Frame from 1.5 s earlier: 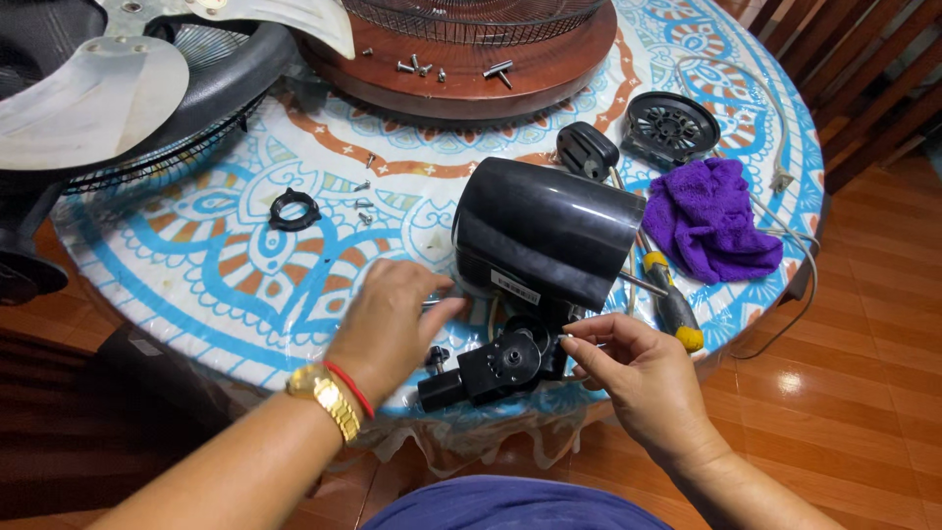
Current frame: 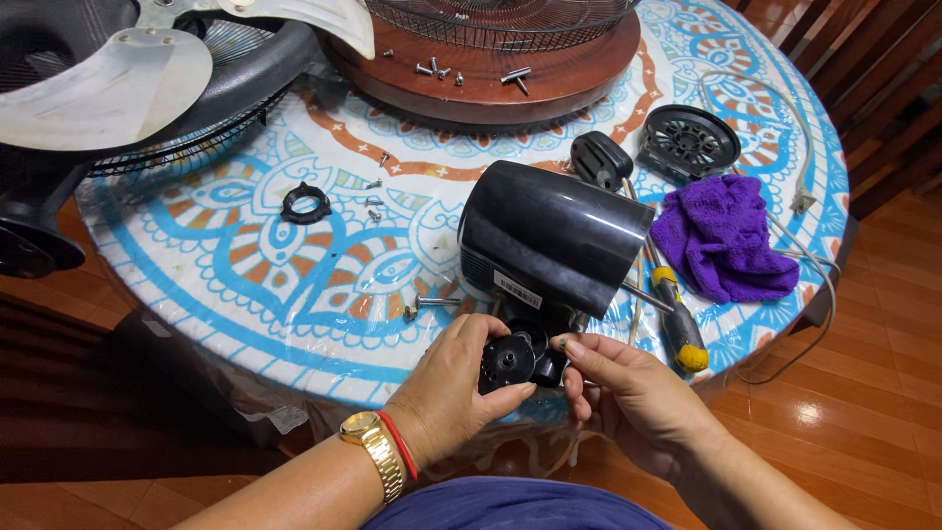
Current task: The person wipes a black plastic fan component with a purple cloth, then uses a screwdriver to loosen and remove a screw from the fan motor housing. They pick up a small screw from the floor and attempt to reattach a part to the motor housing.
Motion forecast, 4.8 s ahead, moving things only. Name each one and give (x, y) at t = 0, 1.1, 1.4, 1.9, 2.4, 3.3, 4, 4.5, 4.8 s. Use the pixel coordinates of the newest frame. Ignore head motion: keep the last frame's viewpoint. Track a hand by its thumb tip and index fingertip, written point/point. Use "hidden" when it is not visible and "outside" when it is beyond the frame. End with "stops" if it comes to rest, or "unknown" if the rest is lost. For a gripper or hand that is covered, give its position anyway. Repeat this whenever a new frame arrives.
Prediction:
black fan motor housing: (553, 238) (553, 238) (553, 238) (553, 238) (553, 238) (553, 238) (553, 238) (551, 253) (551, 259)
black plastic fan neck bracket: (503, 365) (508, 380) (510, 383) (512, 385) (512, 387) (513, 390) (515, 381) (521, 369) (521, 373)
left hand: (529, 394)/(500, 338) (528, 413)/(505, 352) (527, 414)/(504, 353) (531, 421)/(505, 356) (530, 427)/(504, 360) (538, 434)/(509, 362) (550, 412)/(522, 343) (555, 390)/(524, 344) (556, 393)/(525, 347)
right hand: (578, 343)/(553, 348) (561, 372)/(555, 362) (559, 371)/(553, 358) (565, 375)/(555, 363) (597, 370)/(593, 364) (589, 369)/(577, 369) (564, 361)/(556, 355) (612, 350)/(598, 345) (598, 365)/(582, 353)

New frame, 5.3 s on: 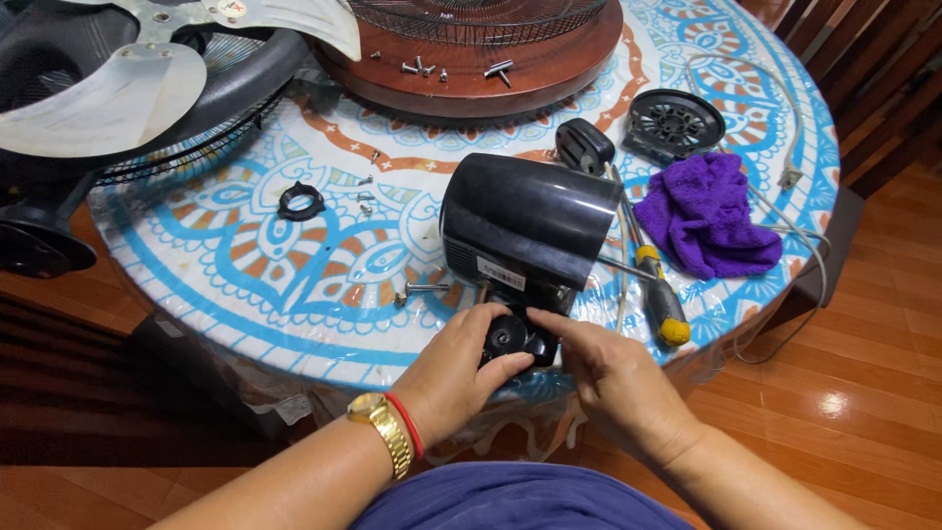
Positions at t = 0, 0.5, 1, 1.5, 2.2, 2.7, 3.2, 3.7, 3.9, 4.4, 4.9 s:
black fan motor housing: (528, 227) (533, 229) (529, 231) (532, 229) (541, 194) (545, 196) (555, 187) (557, 183) (559, 183) (548, 175) (546, 177)
black plastic fan neck bracket: (503, 342) (501, 339) (501, 344) (491, 363) (503, 289) (542, 178) (537, 180) (524, 188) (520, 193) (551, 230) (556, 236)
left hand: (525, 360)/(505, 316) (535, 354)/(494, 311) (522, 369)/(492, 310) (509, 343)/(501, 305) (550, 246)/(521, 263) (604, 166)/(582, 191) (605, 169)/(571, 195) (598, 210)/(535, 198) (582, 199)/(534, 195) (575, 218)/(537, 220) (568, 223)/(532, 230)
right hand: (563, 354)/(534, 311) (560, 358)/(535, 314) (563, 355)/(536, 315) (573, 366)/(542, 327) (585, 232)/(572, 295) (643, 186)/(630, 219) (592, 230)/(607, 181) (592, 235)/(601, 185) (637, 215)/(630, 207) (587, 195)/(599, 248) (576, 208)/(585, 255)

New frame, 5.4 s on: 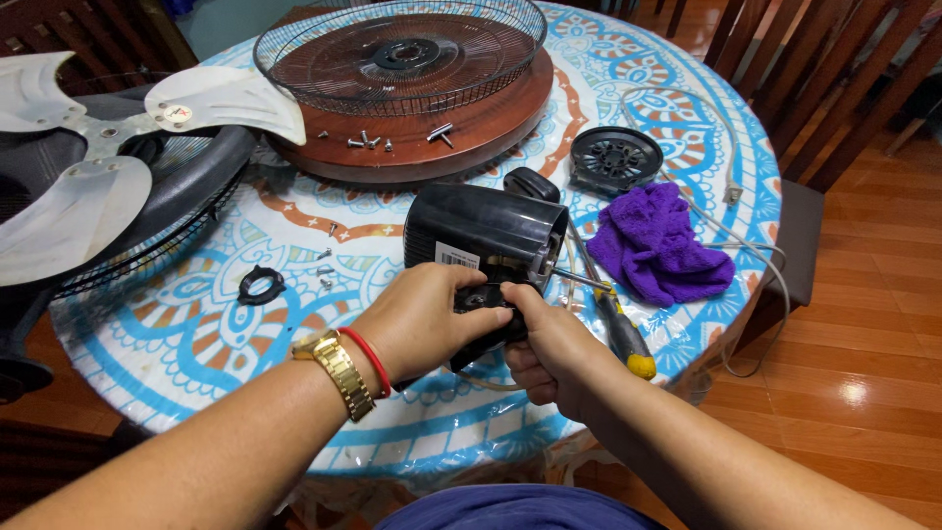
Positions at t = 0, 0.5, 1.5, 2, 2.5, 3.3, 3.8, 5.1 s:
black fan motor housing: (484, 240) (478, 245) (468, 256) (470, 260) (467, 265) stops
black plastic fan neck bracket: (474, 317) (461, 345) (474, 375) (485, 380) (475, 385) (465, 391) (463, 399) (475, 400)
left hand: (507, 320)/(483, 298) (501, 351)/(480, 314) (500, 391)/(481, 338) (496, 407)/(474, 350) (490, 415)/(465, 340) (477, 421)/(463, 357) (475, 426)/(461, 363) (490, 441)/(459, 380)
right hand: (510, 285)/(541, 339) (504, 311)/(517, 356) (518, 330)/(528, 381) (515, 338)/(501, 380) (514, 348)/(507, 392) (512, 350)/(503, 397) (511, 353)/(505, 399) (537, 371)/(530, 356)

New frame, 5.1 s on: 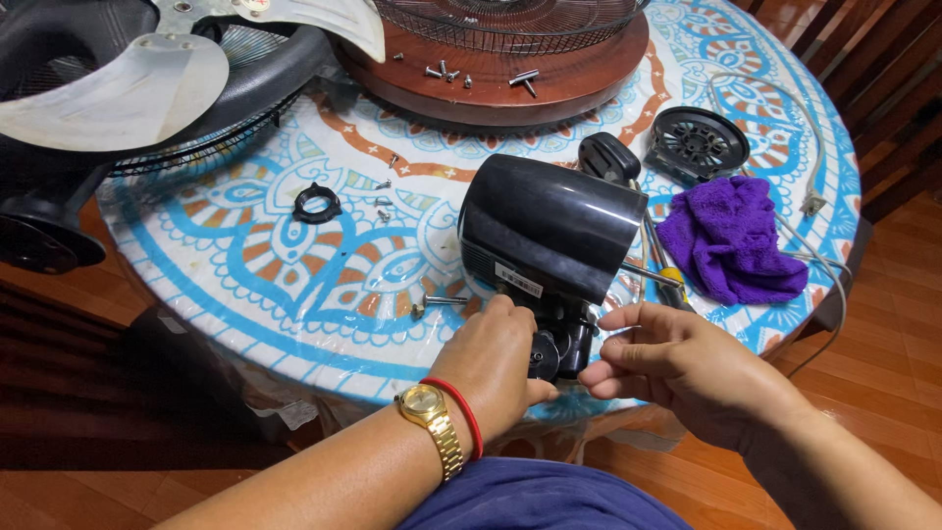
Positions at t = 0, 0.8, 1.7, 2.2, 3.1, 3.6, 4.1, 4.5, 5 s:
small silver screw: hidden hidden hidden (573, 331) hidden hidden (554, 333) hidden hidden
left hand: (551, 400)/(526, 335) (542, 378)/(525, 331) (541, 373)/(522, 326) (540, 378)/(523, 321) (537, 374)/(527, 320) (536, 378)/(528, 320) (540, 380)/(522, 327) (555, 384)/(519, 338) (558, 376)/(515, 327)
right hand: (610, 342)/(598, 327) (571, 333)/(560, 314) (575, 330)/(566, 310) (589, 336)/(573, 327) (548, 317)/(540, 330) (546, 323)/(542, 330) (571, 330)/(554, 330) (578, 325)/(574, 314) (572, 340)/(568, 329)

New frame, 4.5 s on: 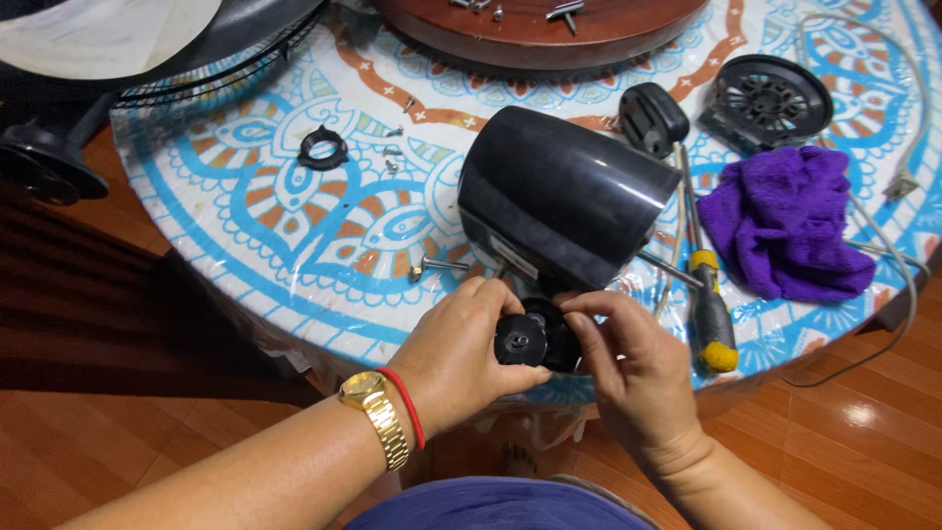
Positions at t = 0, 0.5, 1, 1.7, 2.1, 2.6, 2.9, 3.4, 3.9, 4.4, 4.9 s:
black plastic fan neck bracket: (517, 342) (510, 341) (496, 367) (515, 374) (511, 380) stops
left hand: (540, 380)/(508, 323) (546, 369)/(508, 308) (516, 340)/(497, 311) (511, 359)/(500, 317) (505, 356)/(501, 318) (498, 355)/(500, 318) (497, 355)/(498, 317) (492, 349)/(499, 312) (510, 341)/(500, 319) (524, 350)/(502, 308) (518, 345)/(502, 319)
right hand: (575, 318)/(572, 305) (566, 334)/(563, 320) (570, 331)/(572, 322) (540, 339)/(538, 329) (516, 339)/(517, 332) (536, 350)/(527, 332) (536, 378)/(509, 343) (526, 388)/(510, 341) (577, 354)/(586, 359) (571, 344)/(569, 356) (565, 364)/(572, 384)

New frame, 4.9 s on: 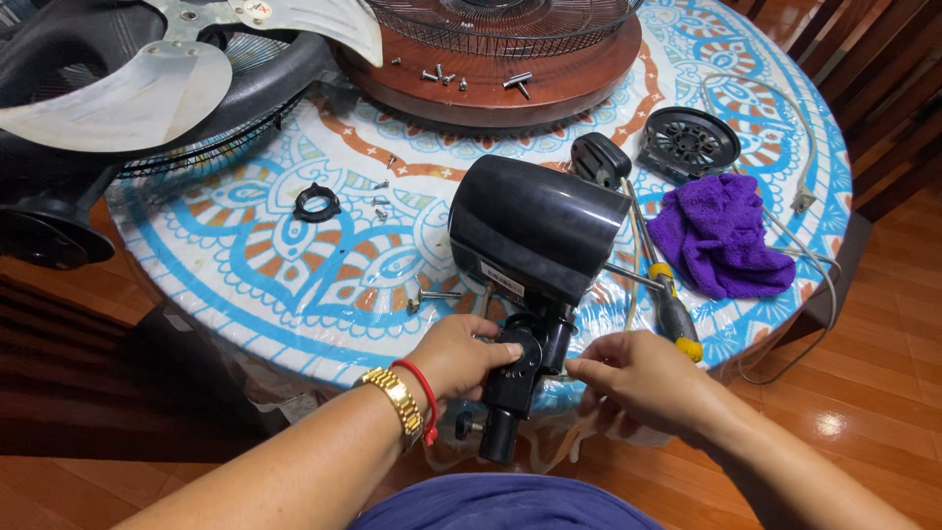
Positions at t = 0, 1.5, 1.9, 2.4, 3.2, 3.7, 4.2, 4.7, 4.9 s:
black fan motor housing: (537, 230) (534, 233) (533, 229) (538, 218) (551, 201) (587, 186) (548, 211) (539, 223) (517, 226)
black plastic fan neck bracket: (511, 387) (512, 382) (509, 377) (510, 355) (552, 314) (580, 216) (586, 81) (584, 72) (573, 87)
left hand: (517, 353)/(499, 336) (525, 349)/(520, 348) (527, 345)/(526, 346) (533, 321)/(516, 313) (559, 298)/(540, 291) (566, 211)/(565, 216) (619, 64)/(609, 72) (602, 100)/(574, 90) (588, 119)/(566, 108)
right hand: (561, 361)/(569, 381) (583, 359)/(569, 376) (558, 331)/(557, 368) (570, 309)/(562, 350) (581, 268)/(582, 317) (620, 261)/(633, 238) (637, 144)/(620, 141) (646, 113)/(614, 146) (634, 125)/(601, 156)

